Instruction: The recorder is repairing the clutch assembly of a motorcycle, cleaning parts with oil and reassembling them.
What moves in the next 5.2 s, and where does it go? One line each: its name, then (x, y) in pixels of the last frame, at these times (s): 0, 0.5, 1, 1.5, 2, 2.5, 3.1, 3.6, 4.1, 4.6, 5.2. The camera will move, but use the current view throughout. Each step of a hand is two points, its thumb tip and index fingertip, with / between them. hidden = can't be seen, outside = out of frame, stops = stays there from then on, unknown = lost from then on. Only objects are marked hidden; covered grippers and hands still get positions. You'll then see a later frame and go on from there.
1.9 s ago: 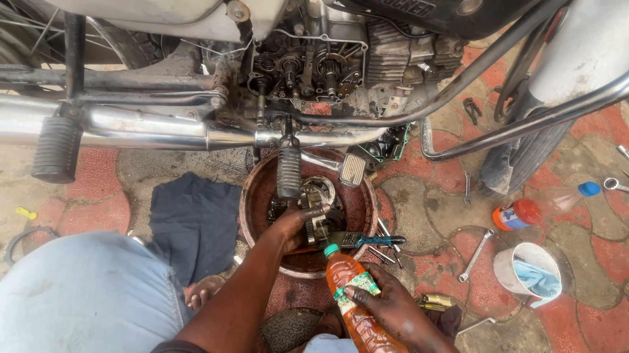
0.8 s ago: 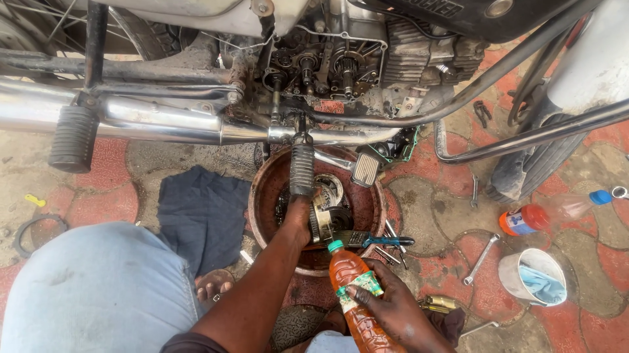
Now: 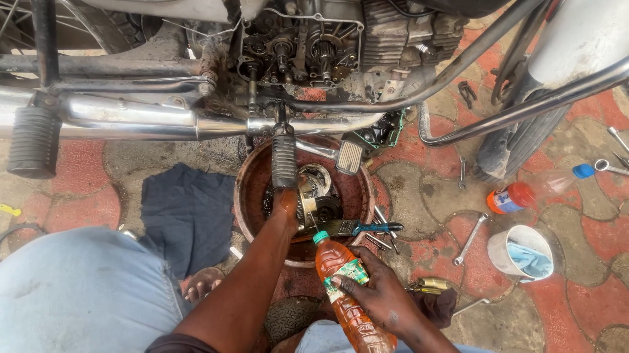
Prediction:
green-capped plastic bottle of orange liquid: (349, 291) (354, 291) (350, 303) (363, 296) (357, 298) (357, 296) (356, 300) (361, 296) (362, 293) (367, 289) (357, 296)
round geared metal clutch assembly: (309, 211) (313, 200) (308, 186) (308, 180) (312, 180) (314, 179) (310, 183) (311, 182) (312, 180) (316, 189) (312, 197)
left hand: (307, 177)/(290, 181) (310, 170)/(308, 178) (281, 166)/(311, 167) (276, 164)/(308, 163) (285, 161)/(313, 167) (285, 165)/(318, 168) (285, 163)/(313, 168) (284, 164)/(311, 167) (283, 168)/(313, 171) (293, 164)/(319, 173) (320, 169)/(317, 177)
right hand: (334, 278)/(342, 258) (339, 277)/(346, 256) (336, 290)/(341, 261) (344, 278)/(357, 261) (342, 279)/(341, 263) (342, 275)/(343, 260) (344, 273)/(347, 261) (349, 269)/(353, 262) (350, 266)/(358, 254) (352, 266)/(361, 257) (353, 275)/(359, 258)

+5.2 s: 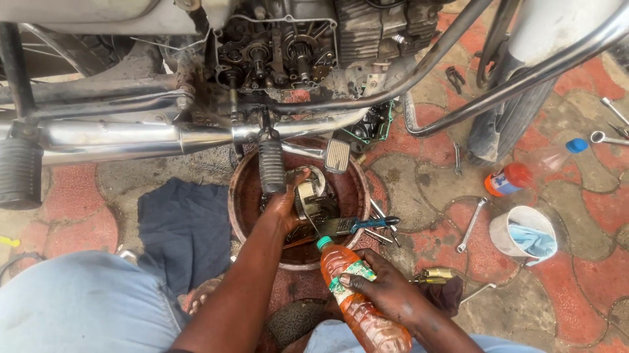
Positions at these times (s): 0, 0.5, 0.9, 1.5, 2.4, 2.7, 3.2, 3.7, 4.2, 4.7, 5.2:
green-capped plastic bottle of orange liquid: (358, 295) (361, 290) (369, 284) (376, 289) (363, 287) (368, 287) (363, 298) (367, 309) (375, 299) (379, 296) (380, 289)
round geared metal clutch assembly: (305, 199) (306, 203) (312, 209) (308, 217) (311, 211) (310, 212) (309, 211) (311, 221) (303, 203) (309, 208) (305, 199)
left hand: (310, 170)/(309, 178) (316, 181)/(312, 181) (324, 189)/(305, 176) (321, 200)/(310, 192) (299, 179)/(323, 195) (286, 177)/(321, 191) (293, 180)/(315, 191) (300, 198)/(314, 200) (304, 173)/(305, 188) (317, 188)/(299, 192) (296, 169)/(297, 189)
right hand: (351, 274)/(357, 256) (350, 269)/(358, 248) (357, 260)/(362, 246) (362, 265)/(364, 253) (359, 265)/(368, 245) (356, 262)/(358, 245) (351, 276)/(356, 256) (347, 292)/(342, 269) (353, 282)/(363, 254) (359, 279)/(362, 259) (360, 276)/(364, 253)

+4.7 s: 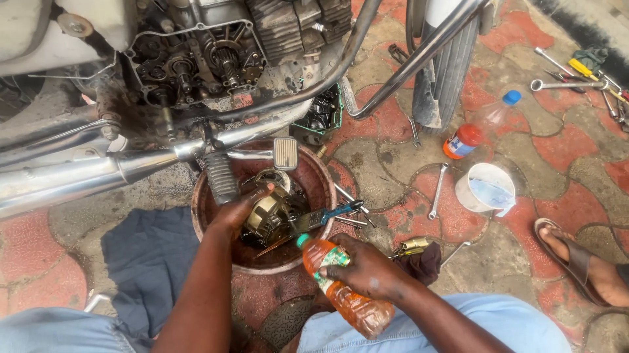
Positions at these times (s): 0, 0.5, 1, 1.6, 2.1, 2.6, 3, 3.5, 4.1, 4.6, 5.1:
green-capped plastic bottle of orange liquid: (343, 285) (343, 278) (340, 289) (338, 295) (337, 298) (333, 300) (340, 287) (339, 286) (341, 284) (341, 283) (353, 280)
round geared metal clutch assembly: (270, 213) (266, 205) (262, 207) (278, 216) (277, 214) (279, 216) (277, 204) (275, 212) (278, 202) stops
left hand: (272, 192)/(260, 199) (250, 177)/(256, 196) (256, 176)/(257, 186) (279, 198)/(268, 197) (277, 201)/(267, 199) (269, 196)/(268, 191) (261, 179)/(273, 189) (285, 186)/(274, 194) (258, 175)/(276, 191) (271, 181)/(281, 191) (277, 186)/(279, 195)
right hand: (319, 274)/(324, 253) (320, 271)/(324, 247) (319, 275)/(328, 249) (314, 282)/(320, 257) (315, 286)/(321, 259) (310, 290)/(311, 265) (316, 272)/(324, 248) (317, 277)/(327, 244) (317, 274)/(322, 247) (321, 270)/(328, 239) (327, 266)/(345, 234)

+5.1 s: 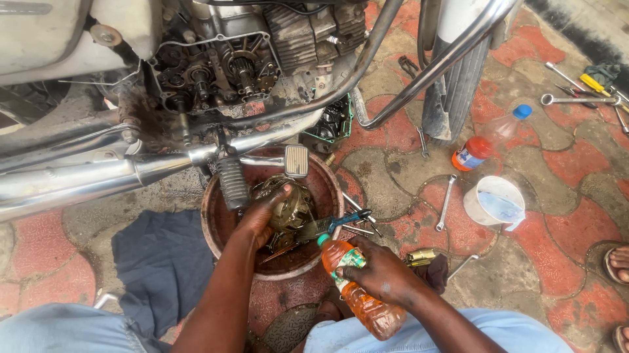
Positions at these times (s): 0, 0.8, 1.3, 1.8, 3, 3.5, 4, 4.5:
green-capped plastic bottle of orange liquid: (360, 286) (352, 288) (351, 291) (358, 285) (333, 286) (316, 296) stops
left hand: (286, 191)/(287, 200) (274, 183)/(275, 197) (259, 177)/(290, 187) (271, 187)/(289, 183) (285, 194)/(281, 193) (248, 187)/(274, 187) (248, 190)/(271, 186) (257, 188)/(286, 188)
right hand: (335, 272)/(353, 241) (330, 277)/(336, 246) (331, 275)/(336, 246) (335, 272)/(342, 246) (325, 284)/(328, 259) (311, 293)/(315, 270) (308, 298)/(312, 268) (306, 292)/(313, 265)

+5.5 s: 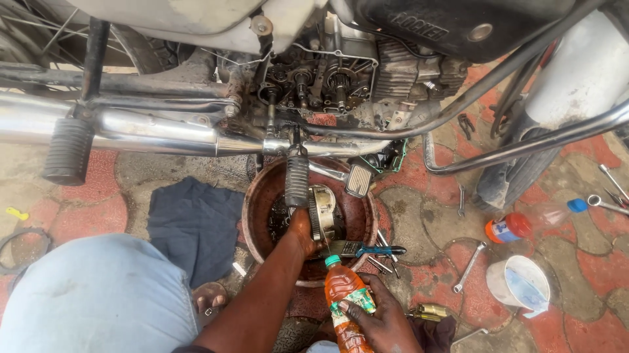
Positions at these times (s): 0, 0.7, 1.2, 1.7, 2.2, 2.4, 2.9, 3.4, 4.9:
green-capped plastic bottle of orange liquid: (349, 307) (364, 294) (365, 301) (441, 277) (432, 282) stops
round geared metal clutch assembly: (321, 214) (343, 215) (344, 227) (327, 220) (324, 216) (317, 209) (308, 226) stops
left hand: (308, 202)/(327, 212) (334, 207)/(333, 204) (336, 212)/(329, 209) (323, 204)/(309, 210) (319, 206)/(309, 204) (303, 194)/(305, 197) (294, 205)/(284, 212) stops
right hand: (343, 303)/(349, 283) (364, 291)/(368, 269) (359, 297)/(368, 273) (436, 277)/(466, 279) (421, 289)/(438, 296) (419, 285)/(422, 292) (425, 278)/(449, 294) (421, 272)/(448, 280) (417, 279)/(449, 293)

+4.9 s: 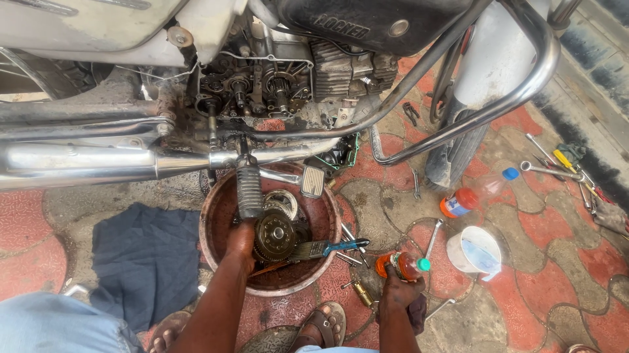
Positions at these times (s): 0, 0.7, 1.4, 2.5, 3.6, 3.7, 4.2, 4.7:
round geared metal clutch assembly: (275, 236) (274, 233) (284, 232) (288, 250) (293, 254) (296, 257) (295, 249) (290, 227)
left hand: (258, 214)/(248, 227) (255, 221)/(263, 231) (255, 222)/(267, 230) (279, 215)/(287, 227) (290, 214)/(284, 223) (292, 219)/(281, 225) (281, 218)/(285, 230) (261, 217)/(273, 214)
right hand: (387, 267)/(417, 274) (251, 253)/(267, 221) (269, 262)/(275, 230) (290, 220)/(287, 200) (292, 216)/(305, 201) (298, 220)/(312, 205) (303, 225)/(305, 223) (292, 239)/(314, 239)

